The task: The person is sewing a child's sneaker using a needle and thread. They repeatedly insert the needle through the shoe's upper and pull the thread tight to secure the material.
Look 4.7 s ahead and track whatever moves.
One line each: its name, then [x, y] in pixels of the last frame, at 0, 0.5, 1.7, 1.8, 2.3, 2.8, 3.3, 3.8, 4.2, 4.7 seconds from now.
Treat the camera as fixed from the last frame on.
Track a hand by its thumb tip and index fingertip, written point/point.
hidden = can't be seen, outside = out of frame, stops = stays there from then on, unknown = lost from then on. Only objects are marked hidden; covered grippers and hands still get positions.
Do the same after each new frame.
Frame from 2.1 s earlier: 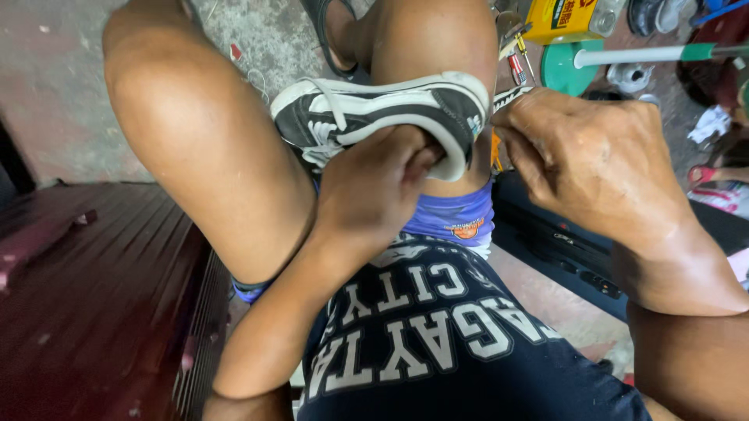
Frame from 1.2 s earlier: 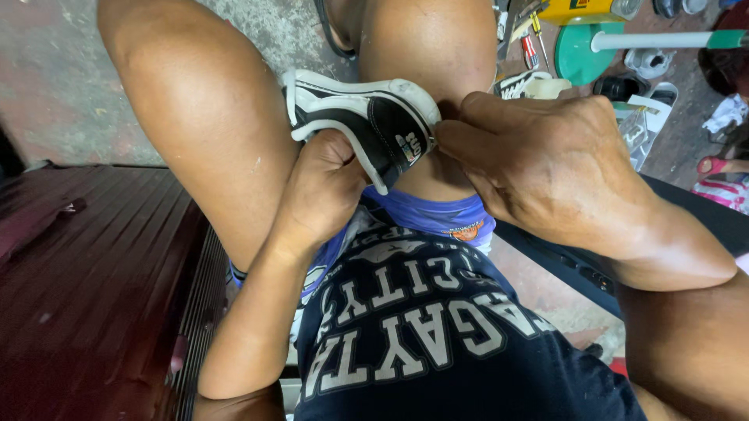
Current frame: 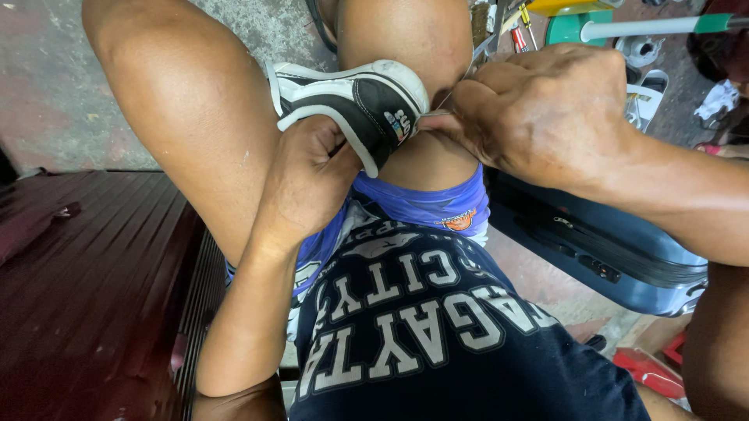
black and white child's sneaker: [351, 111] [352, 114] [347, 119] [350, 120] [367, 93] [383, 94] stops
sewing awl needle with handle: [419, 120] [435, 120] [442, 111] [441, 116] [436, 125] [459, 112] [464, 133] [450, 154] [439, 172] [448, 170]
white thread: [451, 94] [446, 101] [448, 88] [448, 95] [445, 107] [415, 135] [434, 141] [460, 110] [438, 167] [425, 113]
left hand: [356, 145]/[372, 152] [358, 149]/[371, 148] [308, 168]/[325, 139] [305, 169]/[311, 153] [430, 144]/[418, 130] [397, 144]/[379, 129] [407, 149]/[400, 114] [360, 154]/[372, 115] [470, 183]/[455, 93] [477, 190]/[453, 59]
right hand: [426, 127]/[477, 108] [477, 126]/[471, 109] [480, 108]/[509, 89] [473, 111]/[507, 94] [451, 129]/[479, 101] [439, 183]/[442, 118] [450, 143]/[463, 114] [439, 152]/[435, 89] [454, 186]/[458, 159] [541, 59]/[530, 57]

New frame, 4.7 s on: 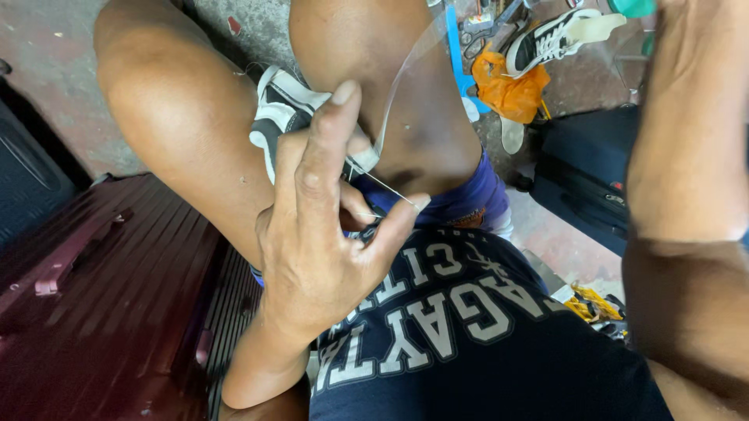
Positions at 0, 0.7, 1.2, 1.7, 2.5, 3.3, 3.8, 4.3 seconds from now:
black and white child's sneaker: [298, 117] [298, 117] [327, 131] [333, 109] [327, 112] [318, 123] [318, 128] [310, 121]
sewing awl needle with handle: [395, 181] [415, 175] [391, 131] [465, 119] [429, 127] [423, 129] [429, 144] [402, 130]
white thread: [387, 117] [391, 94] [406, 55] [321, 152] [422, 36] [393, 95] [429, 53] [366, 36]
left hand: [422, 201]/[339, 89] [412, 190]/[320, 79] [333, 155]/[328, 142] [289, 145]/[242, 211] [344, 143]/[343, 126] [331, 163]/[332, 155] [330, 174]/[327, 132] [346, 166]/[335, 166]
right hand: [530, 34]/[521, 32] [435, 158]/[425, 126] [357, 184]/[346, 107] [413, 151]/[430, 91] [384, 172]/[392, 104] [402, 184]/[393, 64] [417, 156]/[435, 149] [355, 143]/[385, 146]

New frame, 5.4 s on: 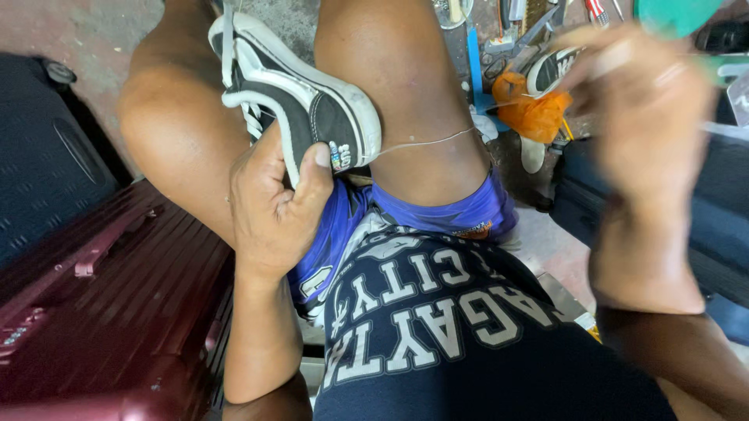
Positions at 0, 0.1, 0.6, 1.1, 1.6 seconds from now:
black and white child's sneaker: [298, 103] [301, 101] [296, 100] [284, 100] [267, 105]
sewing awl needle with handle: [609, 61] [571, 76] [380, 150] [374, 142] [411, 137]
left hand: [319, 146]/[325, 133] [323, 145]/[329, 133] [322, 147]/[325, 134] [323, 147]/[324, 134] [344, 156]/[337, 137]
right hand: [614, 70]/[580, 71] [498, 124]/[483, 111] [418, 160]/[388, 137] [412, 159]/[382, 134] [433, 169]/[392, 133]

